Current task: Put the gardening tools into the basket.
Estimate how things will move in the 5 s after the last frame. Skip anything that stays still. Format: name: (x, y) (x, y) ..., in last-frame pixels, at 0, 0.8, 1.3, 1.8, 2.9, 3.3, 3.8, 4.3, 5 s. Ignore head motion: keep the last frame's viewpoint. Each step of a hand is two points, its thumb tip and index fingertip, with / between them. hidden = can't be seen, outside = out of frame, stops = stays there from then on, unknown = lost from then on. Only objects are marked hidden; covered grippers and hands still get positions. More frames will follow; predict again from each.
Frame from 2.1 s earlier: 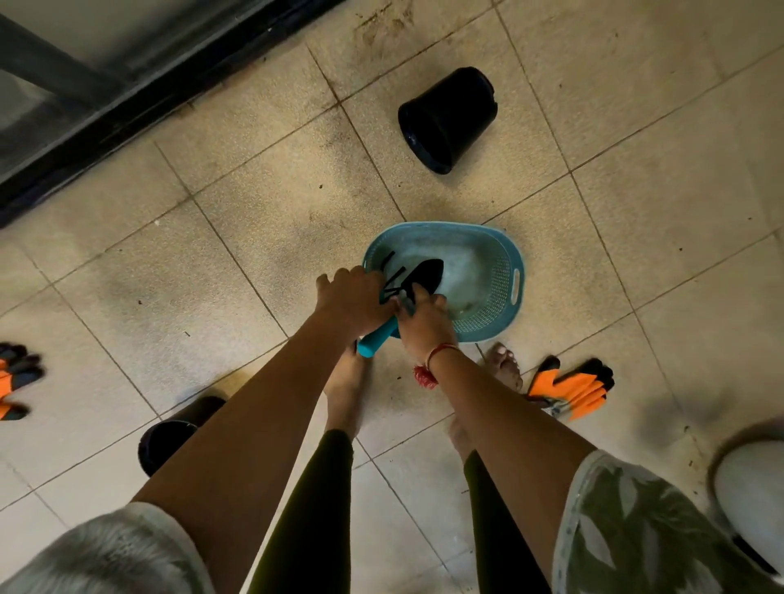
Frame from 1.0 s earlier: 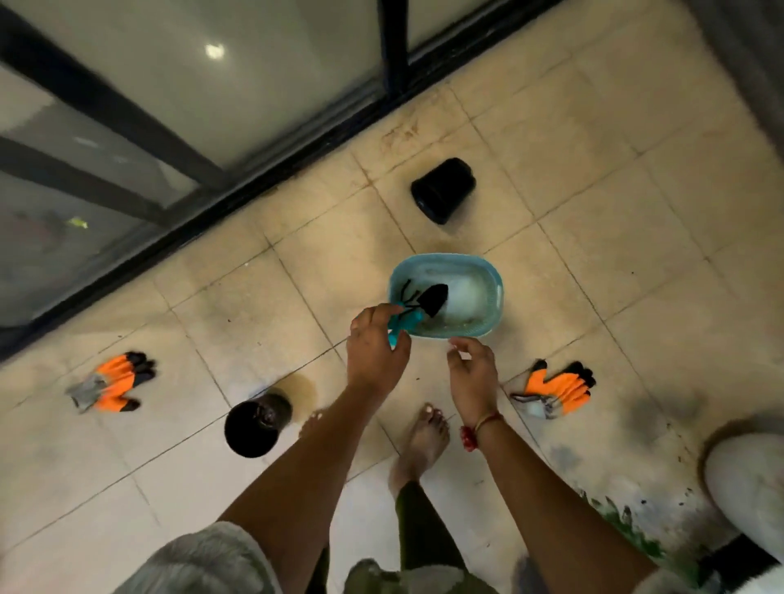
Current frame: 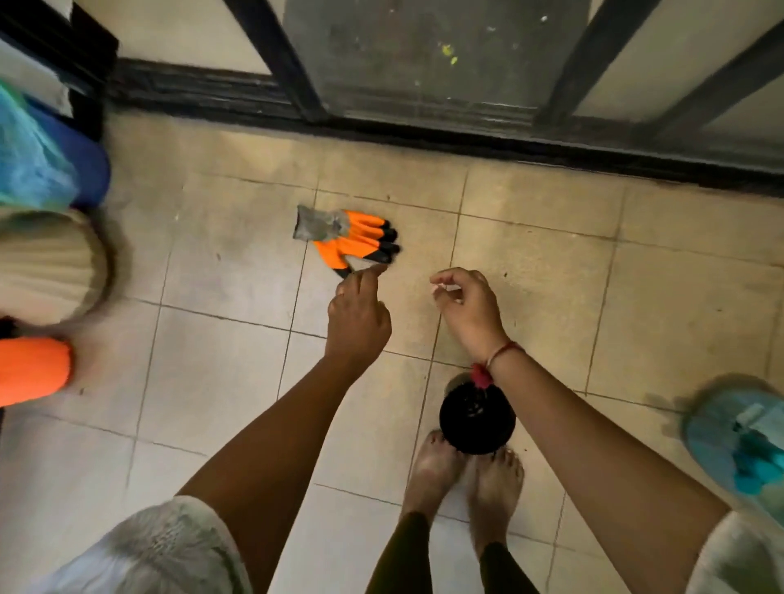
orange gardening glove: (348, 238) (342, 240) (373, 262) (627, 311) outside outside (750, 591) outside outside
left hand: (377, 306)/(379, 269) (366, 282)/(360, 269) (353, 265)/(375, 269) (649, 307)/(641, 315) outside outside outside outside outside
right hand: (436, 289)/(429, 281) (385, 240)/(378, 230) (430, 281)/(427, 273) (730, 399)/(733, 372) outside outside outside outside outside

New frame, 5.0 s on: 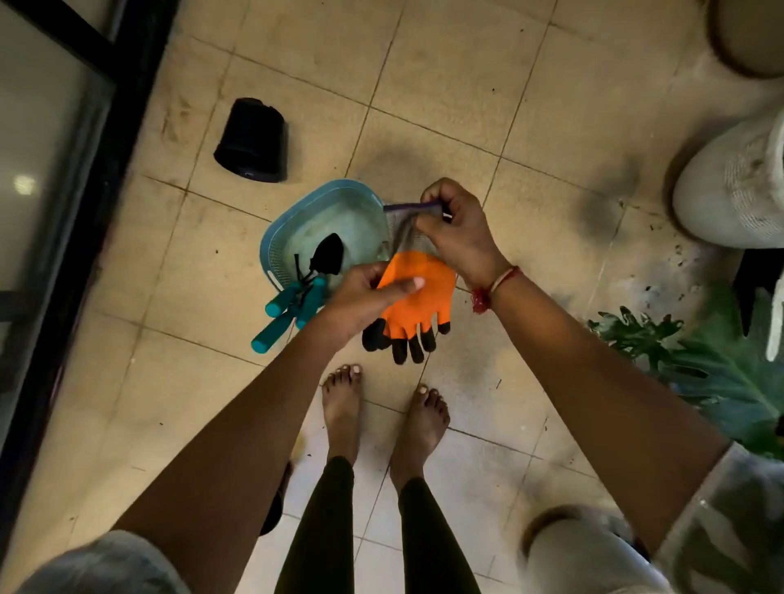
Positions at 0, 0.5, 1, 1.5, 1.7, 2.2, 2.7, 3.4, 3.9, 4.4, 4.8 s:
orange gardening glove: (380, 316) (385, 291) (343, 288) (333, 233) (330, 235) (348, 250) (374, 249) (373, 229) (371, 227) (371, 235) (371, 238)
orange gardening glove: (416, 284) (407, 280) (372, 286) (365, 238) (357, 240) (365, 259) (385, 258) (384, 232) (382, 228) (387, 239) (386, 240)
left hand: (422, 276)/(417, 275) (391, 260)/(382, 236) (326, 264)/(331, 252) (322, 232)/(324, 206) (320, 227)/(334, 207) (357, 224)/(390, 185) (363, 236)/(384, 179) (394, 250)/(364, 221) (398, 242)/(381, 224) (275, 245)/(226, 242) (284, 277)/(283, 275)
right hand: (417, 222)/(420, 212) (393, 283)/(396, 267) (372, 264)/(368, 270) (340, 250)/(348, 208) (317, 247)/(328, 175) (348, 245)/(360, 215) (375, 246)/(380, 236) (385, 228)/(400, 178) (381, 224)/(389, 219) (365, 222)/(392, 195) (382, 224)/(391, 202)

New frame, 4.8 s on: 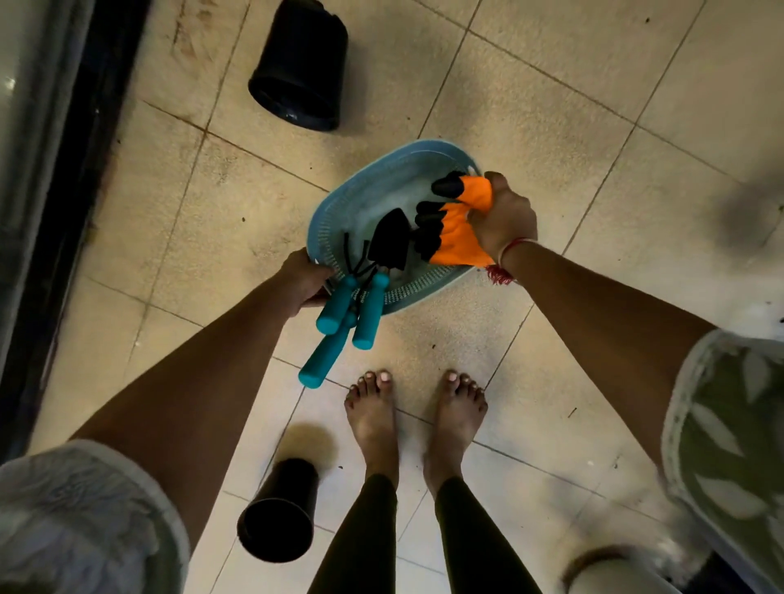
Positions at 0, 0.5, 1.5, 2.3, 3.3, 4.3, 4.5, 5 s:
blue plastic basket: (394, 227) (439, 236) (551, 568) outside outside outside stops
orange gardening glove: (456, 228) (512, 254) outside outside outside outside outside outside
orange gardening glove: (459, 223) (517, 248) outside outside outside outside outside outside
left hand: (336, 269)/(332, 263) (334, 264)/(339, 255) (437, 493)/(445, 476) outside outside outside outside outside
right hand: (477, 210)/(490, 179) (569, 243)/(568, 213) outside outside outside outside outside outside

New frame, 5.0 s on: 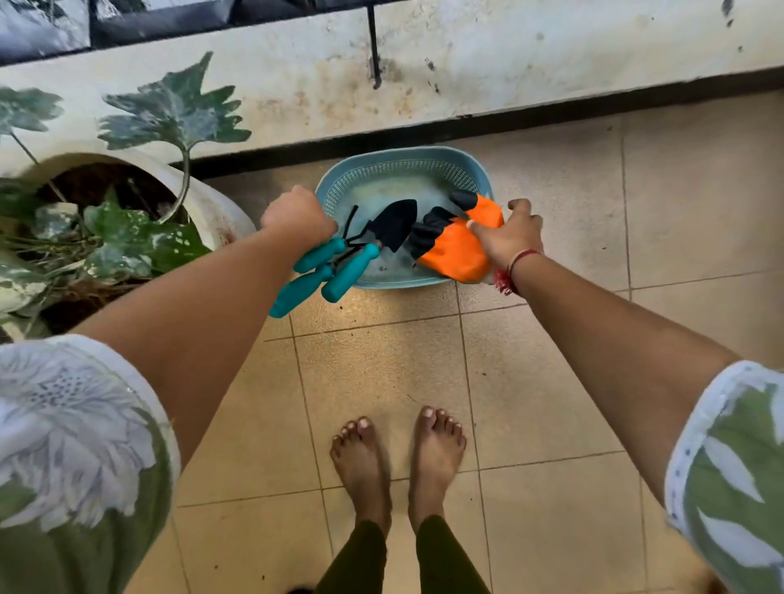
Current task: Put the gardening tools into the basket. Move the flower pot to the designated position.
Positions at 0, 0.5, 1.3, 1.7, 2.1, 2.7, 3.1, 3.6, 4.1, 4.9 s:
left hand: (332, 222)/(302, 208) (344, 240)/(339, 208) outside outside outside outside outside outside outside outside
right hand: (474, 220)/(507, 206) (451, 268)/(452, 266) outside outside outside outside outside outside outside outside

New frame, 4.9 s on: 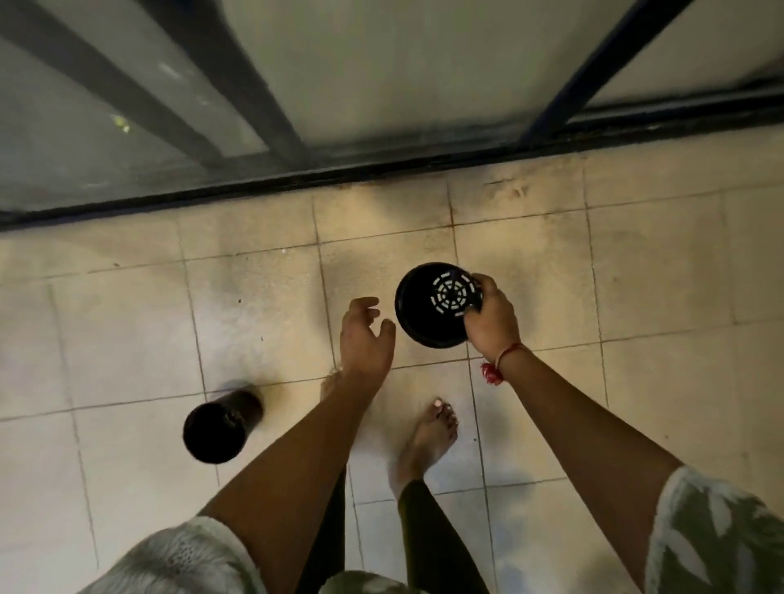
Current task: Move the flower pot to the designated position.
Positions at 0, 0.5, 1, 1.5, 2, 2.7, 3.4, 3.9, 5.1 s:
black plastic flower pot: (439, 305) (342, 347) (280, 347) (238, 358) (48, 419) outside outside outside outside
black plastic flower pot: (222, 426) (222, 426) (219, 431) (169, 451) outside outside outside outside outside
left hand: (385, 320)/(376, 301) (221, 408)/(200, 400) (189, 455)/(184, 455) (162, 493)/(163, 490) outside outside outside outside outside
right hand: (469, 309)/(468, 278) (340, 365)/(345, 343) (278, 362)/(273, 341) (229, 377)/(221, 353) (11, 449)/outside outside outside outside outside

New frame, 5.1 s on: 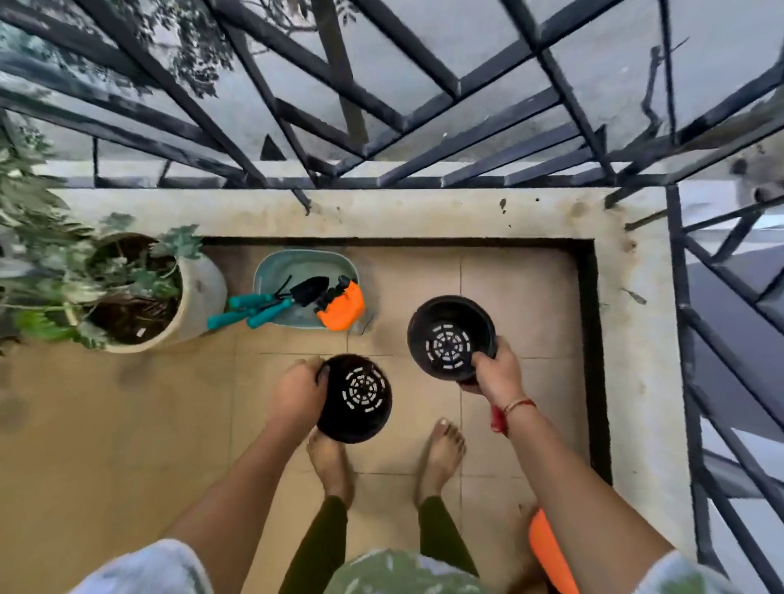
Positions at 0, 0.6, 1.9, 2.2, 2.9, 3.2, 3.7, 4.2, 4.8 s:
blue plastic basket: (306, 288) (306, 288) (306, 288) (306, 288) (306, 288) (306, 288) (306, 288) (306, 288) (337, 296)
orange gardening glove: (343, 306) (343, 306) (343, 306) (343, 306) (343, 306) (343, 306) (343, 306) (343, 306) (368, 318)
orange gardening glove: (341, 303) (341, 303) (341, 303) (341, 303) (341, 303) (341, 303) (341, 303) (341, 303) (369, 315)
black plastic flower pot: (451, 338) (372, 325) (420, 337) (405, 337) (342, 364) (314, 375) (306, 368) (281, 373) (281, 373)
black plastic flower pot: (353, 398) (282, 364) (340, 348) (321, 341) (248, 395) (240, 397) (240, 387) stops
left hand: (322, 367)/(323, 375) (254, 376)/(267, 361) (334, 319)/(323, 348) (332, 311)/(315, 338) (215, 403)/(230, 385) (215, 411)/(224, 396) (222, 405)/(230, 392) (299, 332)/(293, 314) (322, 331)/(316, 311)
right hand: (473, 359)/(476, 341) (377, 346)/(378, 318) (434, 353)/(435, 328) (414, 352)/(415, 325) (345, 369)/(341, 352) (313, 387)/(309, 370) (299, 357)/(317, 352) (344, 308)/(378, 301) (383, 318)/(380, 316)

